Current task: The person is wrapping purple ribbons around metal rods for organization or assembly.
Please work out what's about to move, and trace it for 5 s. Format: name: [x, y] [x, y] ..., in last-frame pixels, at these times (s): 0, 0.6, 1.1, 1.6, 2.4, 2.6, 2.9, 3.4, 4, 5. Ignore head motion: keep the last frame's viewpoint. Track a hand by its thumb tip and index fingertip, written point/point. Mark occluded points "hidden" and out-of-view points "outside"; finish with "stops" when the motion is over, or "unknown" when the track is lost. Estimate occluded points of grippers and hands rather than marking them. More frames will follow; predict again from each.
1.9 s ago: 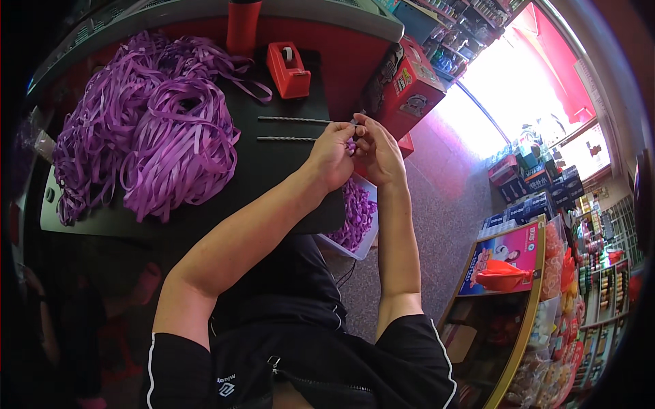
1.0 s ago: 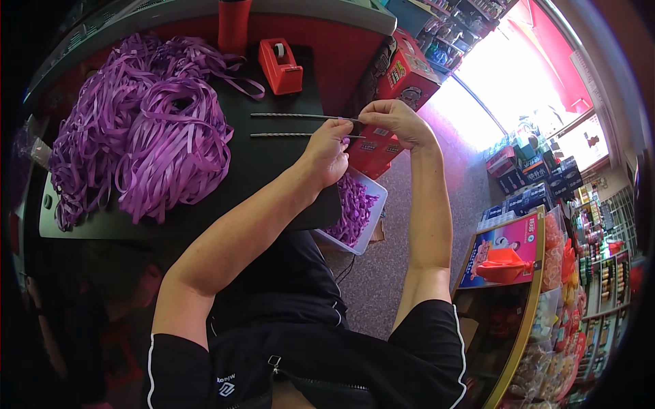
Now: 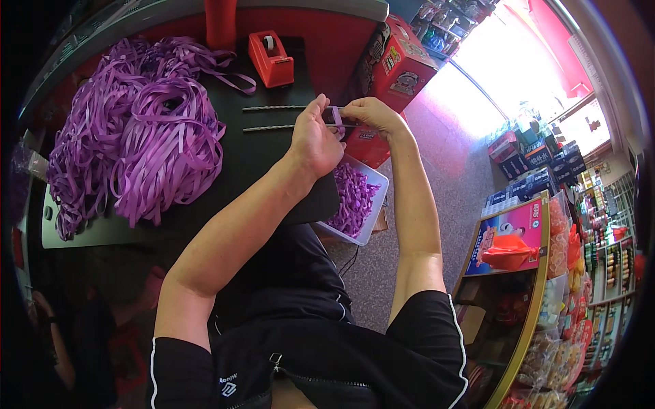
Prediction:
right hand: [341, 110]/[343, 119] [338, 113]/[342, 120] [335, 117]/[340, 123] [337, 122]/[323, 117] [332, 122]/[319, 114] [333, 123]/[322, 115] [333, 121]/[324, 117] [334, 122]/[321, 114] [338, 122]/[325, 121] [354, 110]/[350, 118]

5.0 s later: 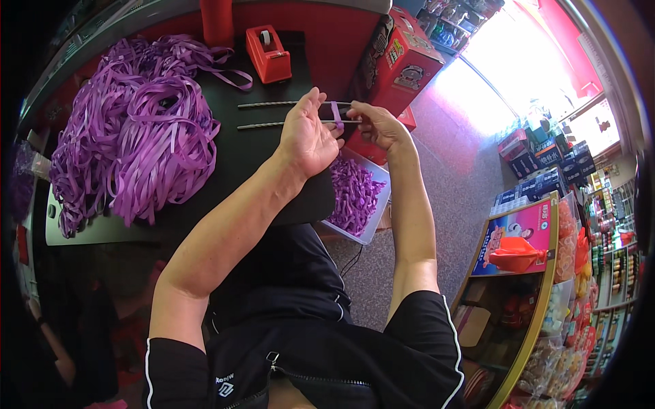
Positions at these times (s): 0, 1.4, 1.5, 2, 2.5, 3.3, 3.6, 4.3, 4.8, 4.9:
right hand: [356, 105]/[352, 113] [355, 108]/[356, 113] [339, 111]/[347, 109] [335, 112]/[342, 111] [344, 114]/[346, 116] [348, 94]/[347, 98] [332, 102]/[328, 103] [341, 129]/[339, 138] [353, 121]/[350, 124] [351, 103]/[346, 105]

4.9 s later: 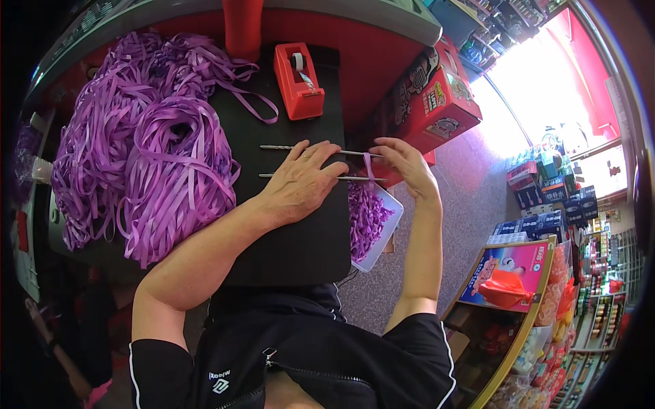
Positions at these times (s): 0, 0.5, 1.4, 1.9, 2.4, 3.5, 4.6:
right hand: [379, 151]/[373, 147] [380, 163]/[373, 169] [382, 152]/[375, 151] [383, 176]/[378, 182] [381, 153]/[373, 150] [436, 162]/[432, 152] [176, 93]/[177, 86]

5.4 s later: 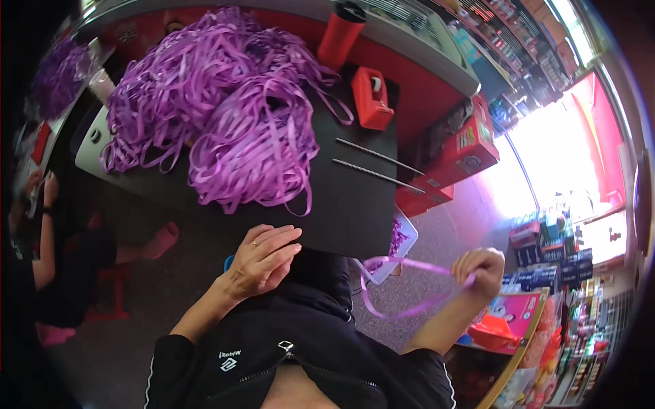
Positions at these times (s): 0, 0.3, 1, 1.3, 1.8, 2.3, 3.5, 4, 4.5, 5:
purple ribbon: [409, 268] [439, 225] [408, 194] [400, 193] [397, 195] [389, 193] [376, 193] stops
left hand: [290, 257]/[301, 249] [339, 243]/[352, 235] [416, 164]/[413, 160] [412, 168]/[409, 163] [410, 168]/[409, 164] [409, 169]/[409, 164] [408, 166]/[407, 162] stops
right hand: [477, 273]/[468, 271] [462, 204]/[459, 204] [418, 178]/[416, 176] [418, 179]/[410, 177] [404, 181]/[401, 176] [375, 213]/[376, 211] [355, 215]/[353, 216] [348, 221]/[351, 219] [359, 219]/[351, 219] [355, 225]/[352, 221]

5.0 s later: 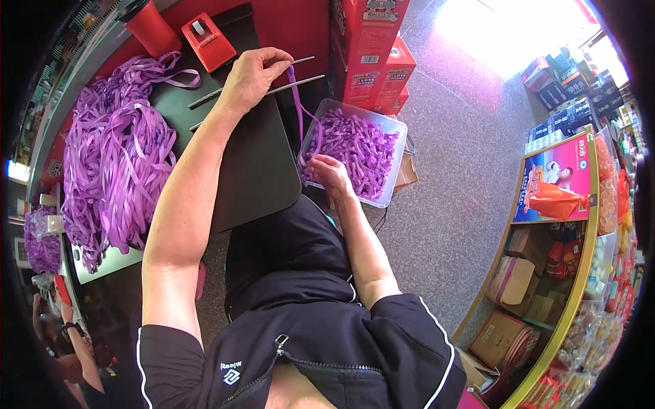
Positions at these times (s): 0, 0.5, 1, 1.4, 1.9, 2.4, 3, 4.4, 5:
purple ribbon: [301, 115] [305, 110] [299, 116] [308, 127] [322, 151] [316, 145] [303, 23] [321, 149] [317, 160]
left hand: [286, 63]/[289, 61] [286, 63]/[290, 60] [284, 63]/[286, 62] [288, 62]/[289, 60] [294, 62]/[298, 62] [296, 65]/[303, 66] [295, 64]/[296, 60] stops
right hand: [314, 160]/[311, 157] [317, 146]/[320, 145] [312, 155]/[315, 152] [324, 186]/[325, 182] [348, 247]/[348, 237] [315, 255]/[316, 236] outside [352, 244]/[353, 219] [345, 258]/[340, 250]

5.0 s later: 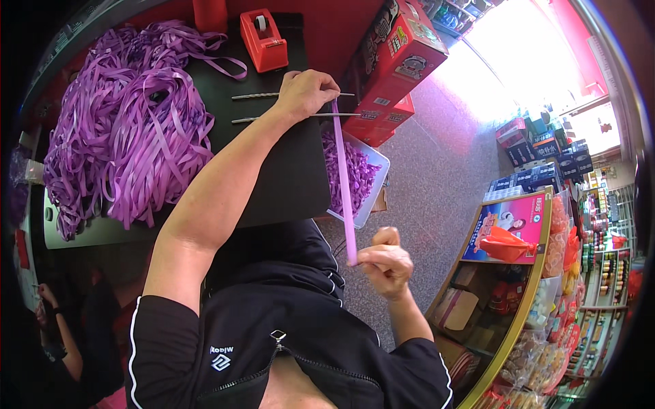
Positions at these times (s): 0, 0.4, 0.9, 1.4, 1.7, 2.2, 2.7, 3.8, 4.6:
purple ribbon: [344, 182] [368, 96] [335, 71] [328, 101] [330, 112] [332, 136] [342, 137] [338, 109] [335, 107]
left hand: [335, 94]/[333, 91] [339, 95]/[335, 92] [322, 101]/[328, 78] [322, 100]/[332, 94] [327, 101]/[336, 96] [325, 98]/[332, 92] [326, 98]/[333, 93] [324, 97]/[328, 80] [323, 99]/[327, 98]
right hand: [357, 263]/[359, 256] [456, 99]/[435, 57] [377, 12]/[352, 10] [348, 53]/[325, 51] [338, 76]/[319, 76] [357, 177]/[345, 166] [384, 193]/[366, 172] [357, 119]/[350, 104] [363, 121]/[355, 107]

